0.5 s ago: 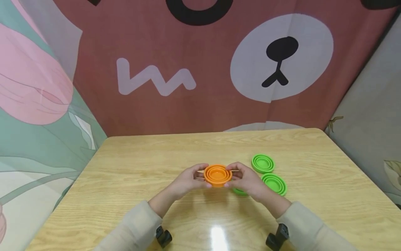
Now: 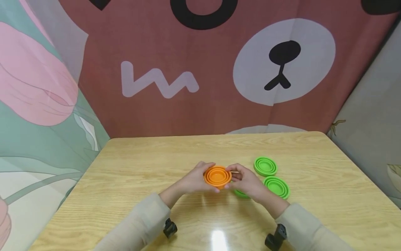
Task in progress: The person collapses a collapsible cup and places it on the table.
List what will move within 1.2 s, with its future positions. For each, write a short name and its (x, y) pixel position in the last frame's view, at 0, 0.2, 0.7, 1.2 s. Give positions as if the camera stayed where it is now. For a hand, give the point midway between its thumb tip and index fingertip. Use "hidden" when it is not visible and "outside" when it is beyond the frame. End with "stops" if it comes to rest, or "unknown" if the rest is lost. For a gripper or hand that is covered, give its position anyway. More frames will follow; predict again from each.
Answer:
right hand: (226, 178) (226, 178) (240, 179) (253, 178)

